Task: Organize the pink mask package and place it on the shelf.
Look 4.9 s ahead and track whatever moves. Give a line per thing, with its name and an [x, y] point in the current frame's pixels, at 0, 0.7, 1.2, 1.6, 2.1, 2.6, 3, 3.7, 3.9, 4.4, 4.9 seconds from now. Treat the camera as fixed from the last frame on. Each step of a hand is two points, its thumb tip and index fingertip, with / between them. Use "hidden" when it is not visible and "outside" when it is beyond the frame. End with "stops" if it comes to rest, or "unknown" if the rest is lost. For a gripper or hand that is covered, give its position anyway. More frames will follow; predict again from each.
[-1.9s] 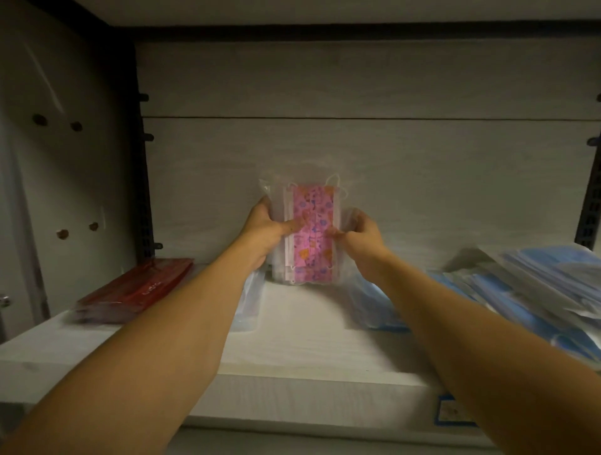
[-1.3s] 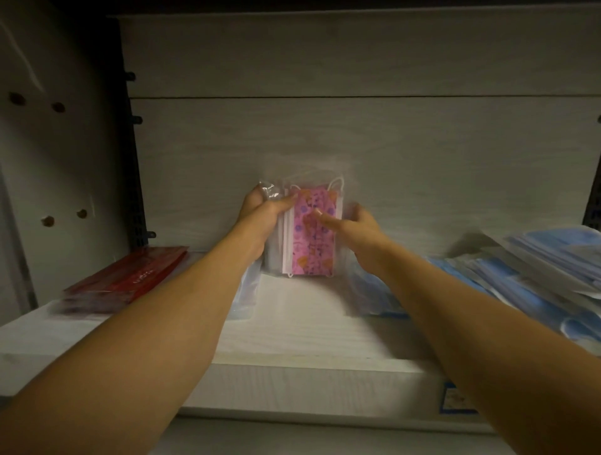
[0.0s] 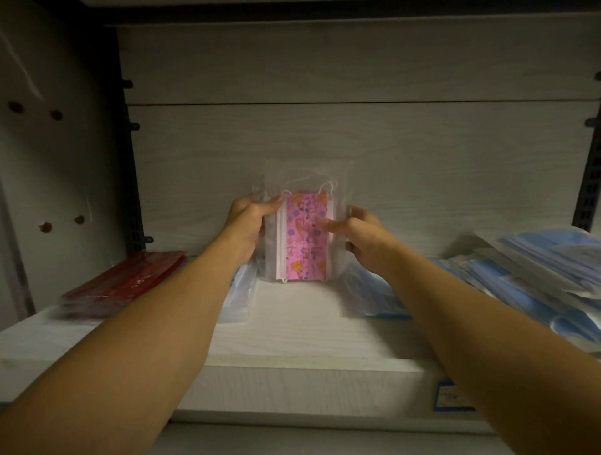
left hand: [287, 202]/[285, 199] [277, 204]/[278, 200] [275, 203]/[275, 200] [285, 215]/[284, 204] [295, 219]/[290, 204] [304, 218]/[301, 206] [304, 213]/[298, 209] [306, 215]/[298, 215] [294, 215]/[294, 209] [283, 214]/[286, 207] [287, 216]/[289, 202]
right hand: [310, 225]/[318, 216] [322, 224]/[328, 210] [330, 225]/[327, 219] [327, 229]/[328, 222] [322, 232]/[323, 221] [312, 229]/[319, 222] [305, 239]/[315, 225] [310, 240]/[322, 230] [312, 237]/[322, 229] [321, 229]/[323, 218] [323, 225]/[324, 217]

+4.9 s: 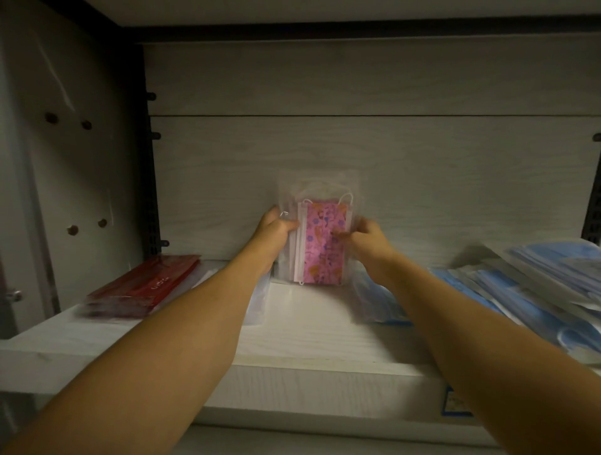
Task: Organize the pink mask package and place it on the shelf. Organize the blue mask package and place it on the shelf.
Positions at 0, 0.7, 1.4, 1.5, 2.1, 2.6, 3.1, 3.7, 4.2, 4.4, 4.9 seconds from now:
pink patterned mask packs: [321, 237] [318, 201] [316, 291] [315, 293] [313, 298] [303, 301] [369, 313] stops
plain light blue mask packs: [383, 302] [383, 302] [383, 302] [383, 302] [383, 302] [383, 302] [383, 302] [383, 302] [383, 302] [478, 302] [482, 303]
left hand: [300, 224]/[301, 210] [293, 195]/[293, 190] [283, 284]/[286, 283] [281, 289]/[284, 287] [286, 282]/[280, 274] [291, 285]/[283, 265] [293, 248]/[301, 254] [361, 264]/[365, 270] [389, 293]/[368, 284] [396, 291]/[367, 282] [407, 297]/[367, 287]
right hand: [334, 233]/[335, 225] [335, 197]/[342, 196] [335, 279]/[346, 278] [329, 282]/[339, 284] [320, 289]/[331, 279] [326, 282]/[341, 278] [385, 245]/[398, 246] [479, 264]/[489, 275] [468, 262]/[472, 272] [464, 268]/[464, 275] [469, 259]/[469, 267]

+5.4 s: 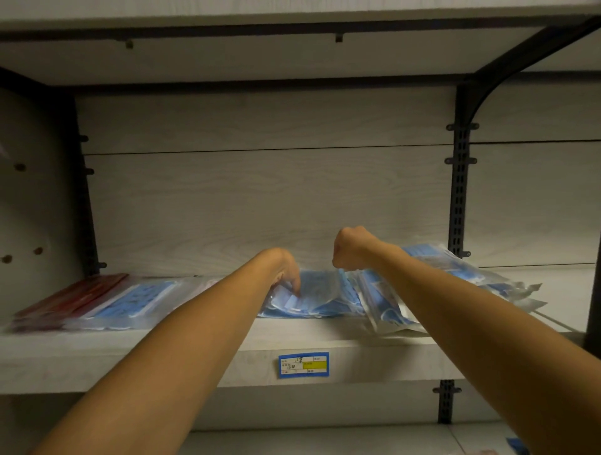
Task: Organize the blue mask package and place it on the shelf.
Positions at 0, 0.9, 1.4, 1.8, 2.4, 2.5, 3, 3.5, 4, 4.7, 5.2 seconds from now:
plain light blue mask packs: [308, 294] [296, 271] [273, 237] [273, 238] [280, 251] [281, 252] [292, 252] [323, 253] [326, 243] [313, 249] [296, 239]
left hand: [297, 299]/[279, 295] [284, 265]/[285, 238] [268, 237]/[255, 202] [283, 237]/[252, 194] [282, 248]/[273, 230] [285, 252]/[276, 231] [292, 249]/[282, 229] [316, 252]/[309, 233] [314, 241]/[311, 225] [301, 240]/[293, 224] [275, 233]/[264, 223]
right hand: [343, 258]/[343, 263] [341, 253]/[345, 261] [291, 234]/[322, 238] [288, 246]/[304, 236] [298, 258]/[302, 239] [298, 264]/[302, 241] [308, 262]/[315, 247] [334, 267]/[337, 249] [335, 253]/[340, 240] [325, 255]/[327, 245] [306, 239]/[321, 236]

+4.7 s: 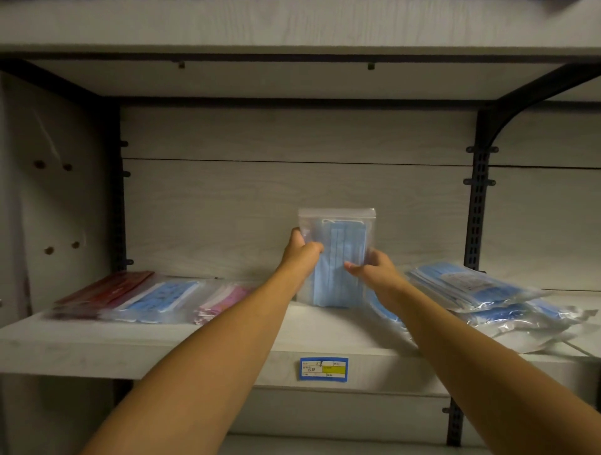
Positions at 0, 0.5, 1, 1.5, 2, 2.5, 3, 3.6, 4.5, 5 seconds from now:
plain light blue mask packs: [336, 259] [320, 249] [311, 294] [309, 303] [319, 306] stops
blue patterned mask packs: [381, 308] [381, 308] [381, 308] [381, 308] [381, 308] [381, 308] [381, 308] [391, 307] [379, 284] [385, 249]
pile of large white-edged blue mask packs: [479, 303] [479, 303] [479, 303] [479, 303] [479, 303] [479, 303] [503, 303] [525, 300] [538, 301] [538, 301]
left hand: [322, 250]/[314, 234] [298, 241]/[287, 232] [292, 284]/[280, 271] [294, 296]/[283, 284] [293, 275]/[284, 265] [325, 276]/[327, 283] [367, 291]/[361, 297] [403, 306]/[376, 294] [383, 285]/[372, 272] [396, 259]/[378, 238]
right hand: [344, 265]/[346, 257] [327, 249]/[340, 247] [318, 290]/[330, 287] [324, 304]/[339, 301] [333, 274]/[349, 281] [388, 280]/[388, 285] [406, 277]/[407, 287] [433, 277]/[432, 284] [424, 272]/[434, 276] [403, 271]/[404, 261]

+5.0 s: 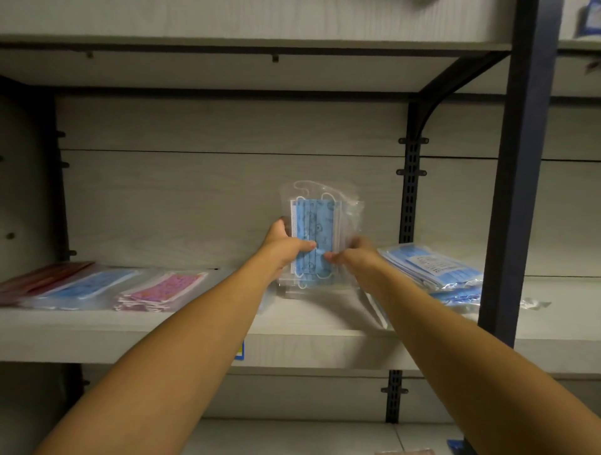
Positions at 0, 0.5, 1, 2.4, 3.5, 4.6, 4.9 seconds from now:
blue patterned mask packs: [316, 237] [316, 248] [317, 248] [318, 250] [306, 272] [300, 294] [298, 295]
left hand: [315, 246]/[302, 226] [306, 249]/[304, 229] [298, 254]/[300, 238] [301, 247]/[296, 234] [289, 264]/[283, 253] [289, 287]/[275, 271] [288, 289]/[274, 273]
right hand: [324, 257]/[329, 248] [323, 259]/[323, 242] [325, 261]/[334, 249] [326, 259]/[335, 250] [319, 267]/[328, 265] [311, 293]/[327, 293] [312, 293]/[326, 292]

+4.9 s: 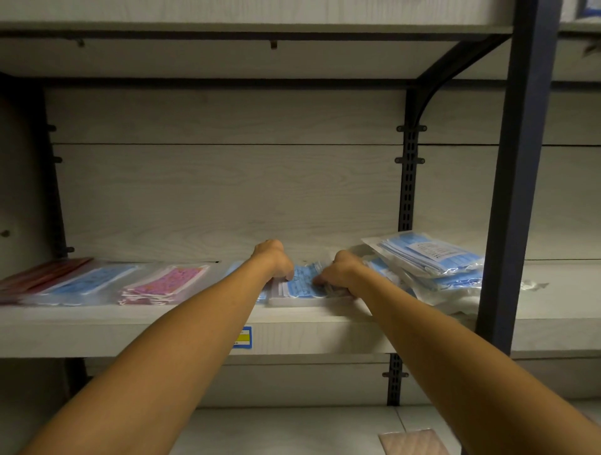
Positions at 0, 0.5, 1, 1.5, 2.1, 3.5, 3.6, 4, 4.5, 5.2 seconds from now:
pile of large white-edged blue mask packs: [430, 269] [430, 269] [430, 269] [430, 269] [416, 274] [423, 271] [423, 272] [421, 271] [386, 268] [388, 271]
left hand: [291, 278]/[276, 264] [288, 279]/[278, 269] [281, 252]/[280, 250] [314, 258]/[312, 264] [381, 259]/[365, 265] [400, 254]/[382, 262] [402, 253]/[389, 263] [394, 264]/[380, 264] [342, 262]/[337, 260] [377, 249]/[371, 254]
right hand: [315, 282]/[329, 281] [313, 283]/[333, 278] [337, 252]/[337, 240] [373, 240]/[375, 232] [408, 241]/[408, 232] [409, 246]/[416, 242] [408, 246]/[417, 242] [415, 239]/[417, 233] [388, 237]/[404, 244] [384, 246]/[395, 264]

